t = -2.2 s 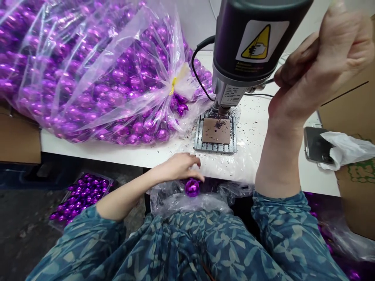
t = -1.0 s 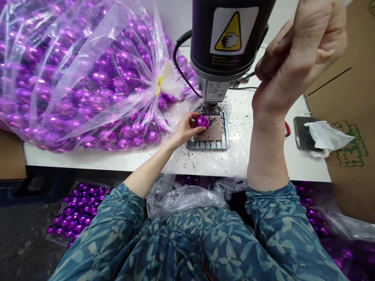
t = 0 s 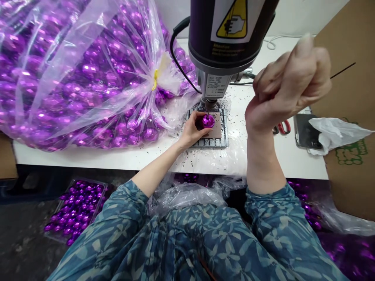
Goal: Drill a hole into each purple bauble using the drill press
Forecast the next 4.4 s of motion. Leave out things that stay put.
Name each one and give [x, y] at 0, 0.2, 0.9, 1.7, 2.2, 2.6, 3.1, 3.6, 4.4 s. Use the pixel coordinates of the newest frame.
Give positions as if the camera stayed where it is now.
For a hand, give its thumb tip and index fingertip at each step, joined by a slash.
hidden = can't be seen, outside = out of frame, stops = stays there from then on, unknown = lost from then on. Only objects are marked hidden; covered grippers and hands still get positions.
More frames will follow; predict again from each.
drill press feed lever: [251, 76] [249, 78] [249, 82] [258, 64] [256, 64] [254, 65] [256, 67] stops
purple bauble: hidden hidden hidden [167, 92] [172, 98] [192, 118] [194, 117] [204, 119] [208, 121]
left hand: [212, 129]/[205, 116] [213, 129]/[205, 116] [213, 129]/[205, 116] [178, 114]/[183, 114] [176, 103]/[175, 89] [188, 108]/[190, 110] [194, 116]/[189, 109] [207, 128]/[203, 113] [212, 127]/[206, 116]
right hand: [312, 30]/[277, 85] [294, 67]/[265, 102] [279, 82]/[261, 111] outside/[304, 33] unknown

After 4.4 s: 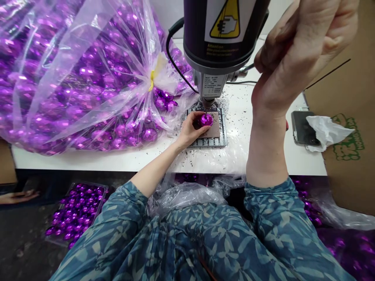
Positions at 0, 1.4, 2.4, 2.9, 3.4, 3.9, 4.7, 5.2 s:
drill press feed lever: [251, 66] [250, 68] [254, 60] [252, 62] [251, 63] [247, 72] [245, 78] [252, 62]
purple bauble: [171, 105] [171, 105] [172, 99] [194, 115] [203, 118] [206, 121] [206, 121] [202, 124]
left hand: [210, 127]/[204, 115] [211, 125]/[203, 115] [175, 107]/[176, 96] [198, 116]/[186, 112] [206, 125]/[198, 114] [208, 129]/[204, 114] [210, 129]/[204, 114] [208, 131]/[202, 119]
right hand: outside outside/[283, 47] outside outside outside/[275, 7] [313, 8]/[274, 48] [267, 86]/[258, 112] outside/[300, 2]

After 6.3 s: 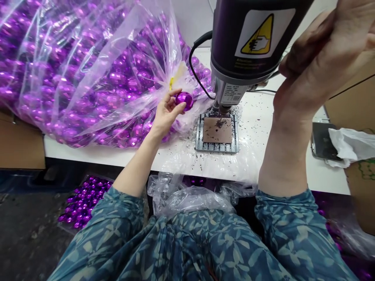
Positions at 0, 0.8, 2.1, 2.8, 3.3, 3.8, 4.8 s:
drill press feed lever: [275, 74] [274, 76] [267, 90] [273, 78] [274, 78] [274, 78] [275, 81]
purple bauble: [184, 101] [214, 123] [218, 127] [212, 133] hidden hidden hidden
purple bauble: hidden [185, 104] [185, 104] [185, 104] [185, 104] [188, 103] [218, 125]
left hand: [187, 104]/[184, 92] [216, 127]/[211, 117] [221, 134]/[217, 122] [219, 140]/[212, 129] [184, 102]/[187, 102] [193, 102]/[190, 99] [217, 133]/[216, 119]
right hand: outside/[322, 17] outside/[324, 8] [305, 90]/[284, 115] outside/[332, 45] outside/[324, 42] outside/[320, 45] [371, 7]/[310, 52]

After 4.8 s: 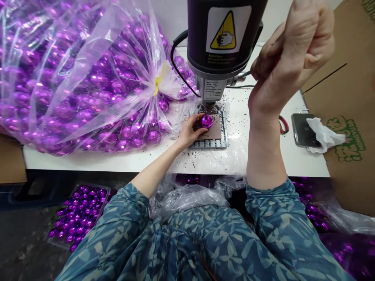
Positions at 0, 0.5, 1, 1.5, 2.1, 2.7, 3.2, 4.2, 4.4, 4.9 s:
drill press feed lever: [247, 73] [247, 74] [243, 80] [244, 83] [247, 74] [247, 71] [247, 71] [247, 73] [247, 73] [249, 67]
purple bauble: [163, 105] [163, 105] [163, 105] [163, 105] [163, 105] [169, 103] [172, 102] [201, 119] [199, 118] [202, 121]
left hand: [207, 129]/[205, 116] [210, 130]/[204, 117] [212, 132]/[205, 118] [212, 131]/[205, 118] [210, 131]/[203, 119] [168, 103]/[174, 101] [182, 108]/[173, 93] [203, 122]/[197, 115] [201, 120]/[194, 113] [203, 126]/[198, 116]
right hand: [311, 1]/[275, 44] outside/[274, 46] [293, 51]/[258, 84] [270, 84]/[263, 108] outside/[284, 54] outside/[287, 38] outside/[286, 42] outside/[272, 32] outside/[272, 29] outside/[290, 22]

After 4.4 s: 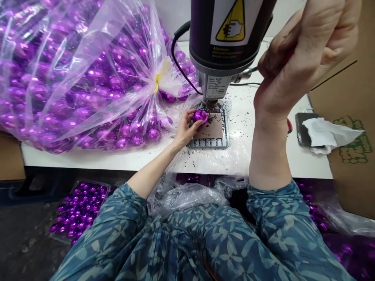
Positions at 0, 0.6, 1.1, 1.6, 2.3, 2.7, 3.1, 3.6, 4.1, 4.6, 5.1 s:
drill press feed lever: [254, 69] [256, 63] [256, 63] [253, 69] [248, 78] [249, 82] [250, 78] [256, 64] [258, 62] [256, 64] [255, 66]
purple bauble: [200, 117] [203, 121] [211, 124] [208, 122] [208, 121] [208, 121] [209, 121] [188, 185] hidden hidden hidden
purple bauble: hidden hidden hidden hidden hidden hidden hidden [178, 93] [182, 93] [182, 104] [186, 116]
left hand: [202, 119]/[195, 111] [204, 125]/[199, 114] [211, 131]/[207, 116] [212, 128]/[207, 117] [211, 128]/[208, 116] [211, 128]/[208, 117] [211, 128]/[208, 116] [202, 174]/[195, 169] [182, 102]/[187, 90] [181, 103]/[181, 93] [181, 108]/[193, 114]
right hand: outside/[285, 19] outside/[305, 12] outside/[301, 15] unknown

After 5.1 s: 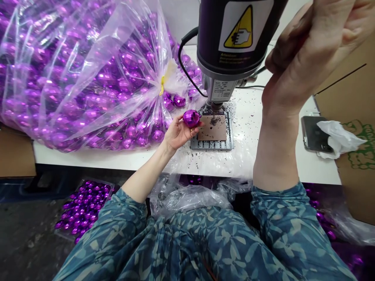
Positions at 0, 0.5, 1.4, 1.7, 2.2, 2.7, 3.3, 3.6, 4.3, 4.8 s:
drill press feed lever: [261, 70] [261, 71] [261, 73] [261, 72] [256, 82] [255, 85] [260, 73] stops
purple bauble: [191, 119] [196, 122] [211, 123] [213, 124] [213, 124] [213, 124] [207, 129] hidden hidden hidden
purple bauble: [179, 101] [179, 101] [179, 101] [179, 101] [179, 101] [179, 101] [179, 101] [179, 101] [183, 98] [198, 115]
left hand: [185, 110]/[197, 116] [203, 126]/[197, 116] [214, 132]/[210, 118] [215, 132]/[212, 118] [216, 133]/[212, 118] [216, 133]/[211, 118] [213, 135]/[206, 121] [199, 162]/[198, 159] [187, 102]/[185, 96] [195, 109]/[198, 104]
right hand: outside/[307, 10] outside/[304, 11] outside/[303, 17] outside/[300, 3] [310, 60]/[305, 37] [284, 93]/[263, 115] outside/[303, 26] outside/[297, 28] outside/[305, 31] outside/[301, 26]

